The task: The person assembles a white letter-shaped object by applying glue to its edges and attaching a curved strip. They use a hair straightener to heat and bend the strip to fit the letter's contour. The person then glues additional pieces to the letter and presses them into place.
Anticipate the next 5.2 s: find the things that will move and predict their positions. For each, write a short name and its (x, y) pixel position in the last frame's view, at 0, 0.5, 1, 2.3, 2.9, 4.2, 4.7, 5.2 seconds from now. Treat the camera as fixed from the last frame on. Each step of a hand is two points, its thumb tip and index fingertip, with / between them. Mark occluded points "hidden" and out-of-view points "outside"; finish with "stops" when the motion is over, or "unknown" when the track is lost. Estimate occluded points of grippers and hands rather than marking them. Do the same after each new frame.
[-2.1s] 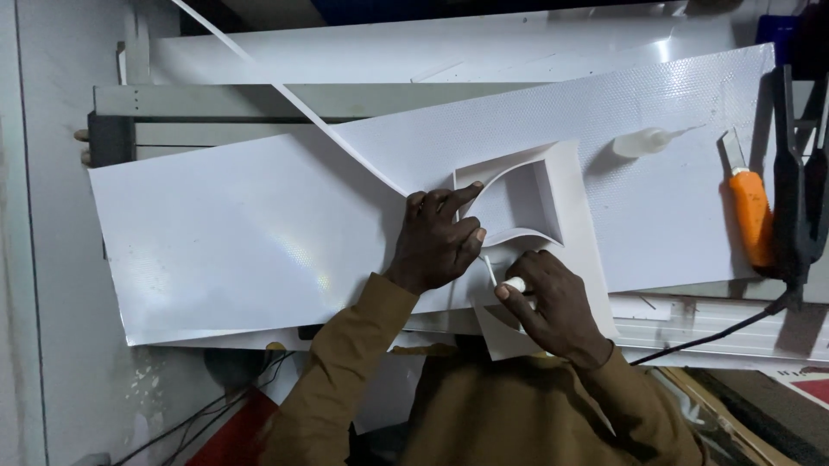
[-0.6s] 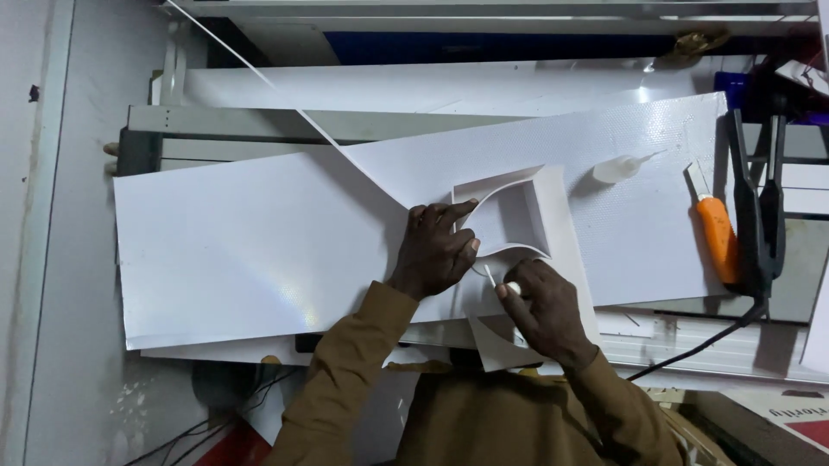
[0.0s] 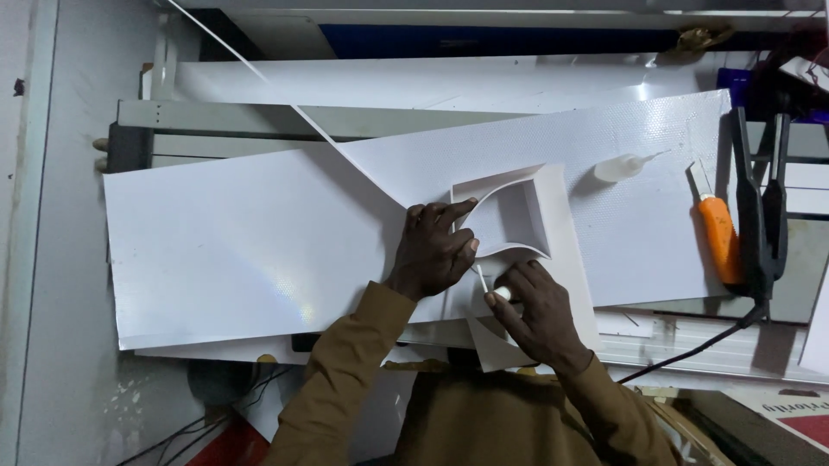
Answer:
white letter E shape: (560, 256) (558, 258) (559, 256) (579, 252) (579, 249) (593, 245) stops
long white plastic strip: (324, 135) (318, 130) (318, 129) (341, 147) (344, 152) (346, 139) stops
green spray bottle with white nozzle: (503, 296) (619, 241) (652, 235) stops
pair of flat white strips: (820, 317) (820, 317) (820, 317) (820, 317) outside (786, 170) outside (750, 105)
left hand: (476, 244)/(462, 246) (472, 243)/(459, 247) (474, 245)/(459, 247) (492, 237)/(474, 240) (496, 238)/(476, 238) (496, 238)/(488, 241) stops
right hand: (489, 297)/(498, 293) (606, 244)/(624, 220) (577, 261)/(578, 240) outside outside (783, 296)/(768, 258) (823, 302)/outside (753, 218)/(728, 186)

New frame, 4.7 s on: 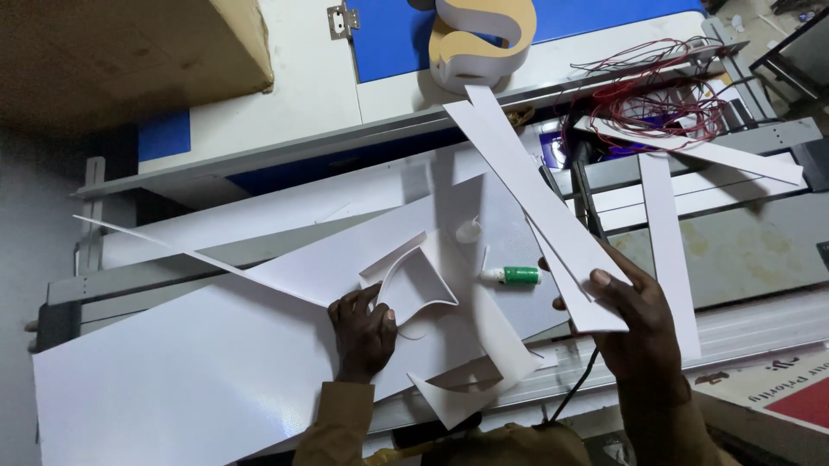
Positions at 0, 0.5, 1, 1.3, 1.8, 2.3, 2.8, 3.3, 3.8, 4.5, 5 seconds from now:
white letter E shape: (471, 298) (470, 300) (472, 299) (472, 300) (472, 295) (467, 296) (459, 290) (457, 280) (452, 274) (448, 272) (432, 262)
pair of flat white strips: (534, 207) (512, 173) (498, 179) (505, 178) (500, 97) (634, 267) stops
yellow and white letter S: (481, 39) (481, 39) (475, 16) (474, 13) outside hidden hidden hidden hidden hidden hidden
left hand: (387, 314)/(385, 317) (389, 315)/(387, 320) (388, 313)/(386, 320) (388, 313)/(385, 320) (390, 308)/(388, 312) (389, 308)/(386, 313) (394, 323)/(388, 325) (372, 322)/(388, 315) (365, 326)/(390, 302) (361, 301)/(367, 306) (373, 329)/(367, 329)
right hand: (578, 305)/(585, 279) (539, 251)/(528, 229) (530, 266)/(531, 237) (540, 254)/(544, 227) (516, 155)/(509, 150) (669, 277)/(723, 256) (416, 330)/(405, 301) (427, 340)/(418, 320) (432, 348)/(429, 322) (432, 337)/(430, 323) (407, 323)/(404, 312)

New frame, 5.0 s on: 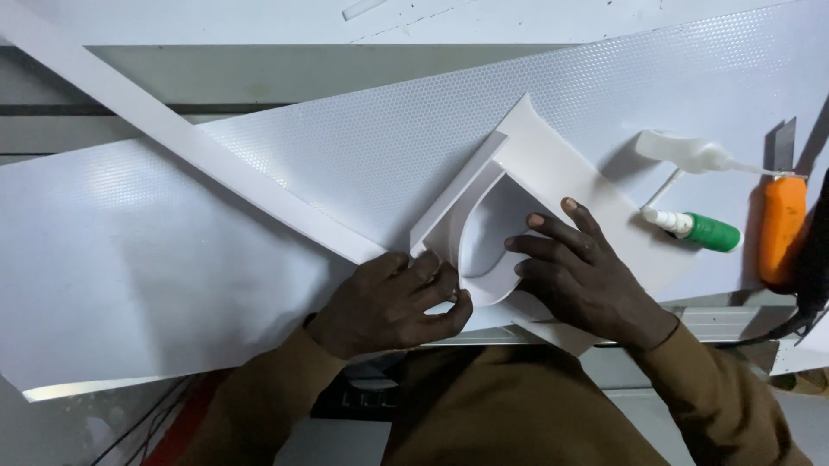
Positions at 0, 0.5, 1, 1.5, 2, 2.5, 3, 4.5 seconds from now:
white letter E shape: (593, 202) (556, 194) (553, 193) (566, 203) (561, 199) (562, 191) stops
long white plastic strip: (201, 153) (169, 267) (144, 308) (142, 321) (142, 322) (141, 307) stops
translucent glue bottle: (681, 153) (681, 153) (681, 153) (678, 159) (794, 289) (572, 357) (559, 346) (678, 221)
left hand: (467, 291)/(462, 298) (458, 307)/(454, 317) (408, 298)/(450, 305) (399, 308)/(456, 307) (407, 303)/(453, 303) (419, 292)/(456, 290) stops
right hand: (510, 275)/(514, 266) (513, 290)/(523, 267) (658, 164)/(732, 106) (669, 176)/(741, 124) (828, 328)/(824, 267) (544, 363)/(566, 354) (534, 351)/(554, 345) (647, 249)/(714, 209)

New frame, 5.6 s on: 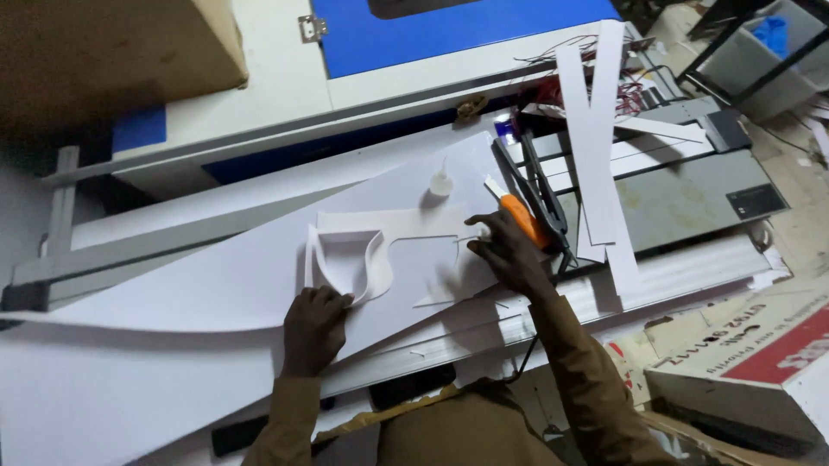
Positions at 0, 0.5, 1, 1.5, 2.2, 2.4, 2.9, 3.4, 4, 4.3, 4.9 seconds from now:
long white plastic strip: (143, 326) (165, 350) (161, 357) (154, 356) (156, 342) (151, 330) (150, 332) (162, 339) (175, 346) stops
green spray bottle with white nozzle: (484, 233) (421, 296) (403, 289) (398, 294) (482, 220) (484, 219) (483, 211) stops
black hair straightener: (536, 194) (536, 194) (536, 194) (536, 194) (536, 194) (536, 194) (536, 194) (541, 197) (615, 211) (591, 243) (496, 258)
left hand: (343, 308)/(350, 304) (350, 311)/(350, 305) (343, 317)/(351, 306) (346, 310)/(349, 303) (361, 304)/(353, 294) (363, 305)/(353, 296) (365, 305)/(357, 295) (368, 304)/(355, 296) (368, 305)/(351, 298) (365, 303)/(351, 298) (363, 299)/(352, 292)
right hand: (469, 247)/(468, 222) (406, 308)/(398, 293) (388, 286)/(398, 293) (384, 293)/(392, 298) (471, 222)/(480, 191) (472, 223)/(487, 197) (536, 214)/(526, 199) (559, 239)/(534, 223) (702, 235)/(673, 206) (682, 245)/(655, 245) (503, 243)/(497, 250)

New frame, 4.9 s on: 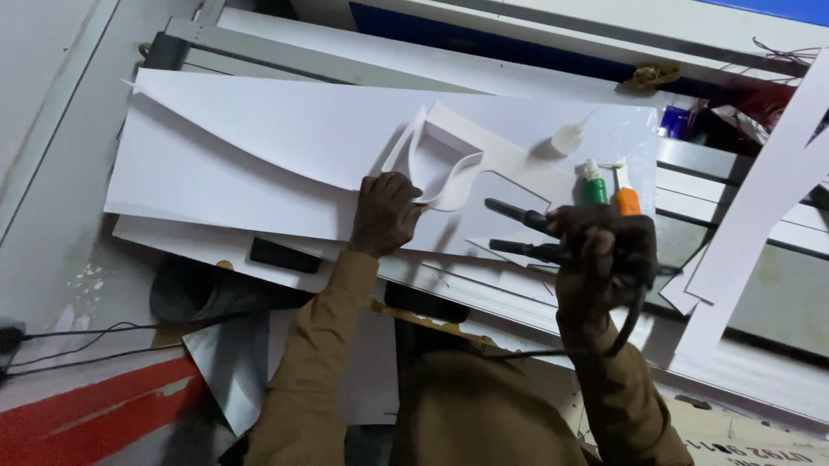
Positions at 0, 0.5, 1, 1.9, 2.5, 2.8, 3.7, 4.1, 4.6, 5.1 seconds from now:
white letter E shape: (492, 154) (463, 133) (459, 129) (449, 125) (443, 122) (444, 126) (452, 125) (475, 145) stops
long white plastic strip: (256, 157) (238, 142) (237, 136) (235, 140) (237, 138) (234, 140) (239, 150) (247, 168) stops
black hair straightener: (583, 243) (527, 218) (479, 208) (467, 213) (455, 206) (470, 214) (435, 175) stops
left hand: (424, 207)/(420, 195) (421, 204)/(421, 192) (421, 208)/(421, 191) (416, 209)/(420, 193) (419, 214)/(416, 191) (429, 212)/(413, 198) (430, 210)/(414, 201) (434, 222)/(420, 197) (440, 218)/(413, 204) (439, 213)/(417, 209)
right hand: (608, 231)/(593, 236) (484, 206)/(499, 194) (418, 190)/(435, 179) (404, 207)/(414, 195) (394, 181)/(413, 170) (409, 206)/(424, 181) (402, 197)/(394, 145) (409, 199)/(394, 141) stops

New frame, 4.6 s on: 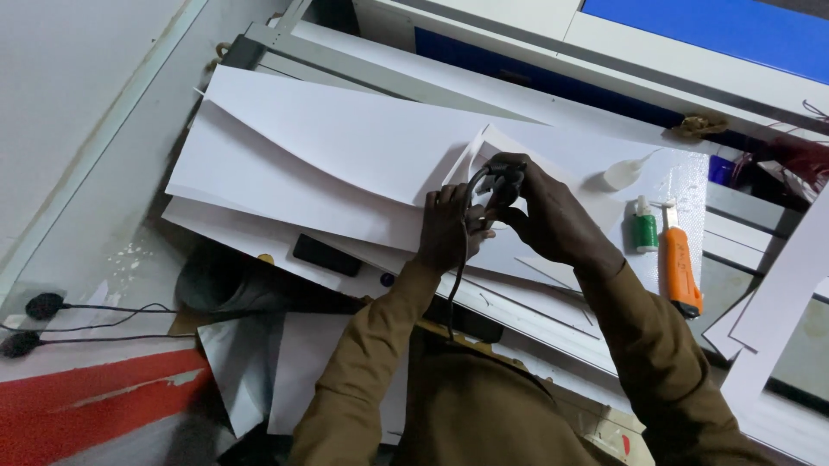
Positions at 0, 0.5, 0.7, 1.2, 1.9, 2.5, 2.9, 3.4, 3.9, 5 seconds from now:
long white plastic strip: (317, 170) (318, 167) (320, 165) (319, 164) (317, 161) (312, 162) (307, 169) (313, 255) (301, 307) (305, 335)
left hand: (494, 236)/(471, 220) (496, 231)/(476, 224) (493, 231)/(478, 224) (484, 240)/(474, 222) (461, 232)/(471, 225) (474, 217)/(474, 203) (453, 221)/(462, 220) (439, 246)/(459, 230) (455, 243)/(462, 235) (456, 240)/(466, 228)

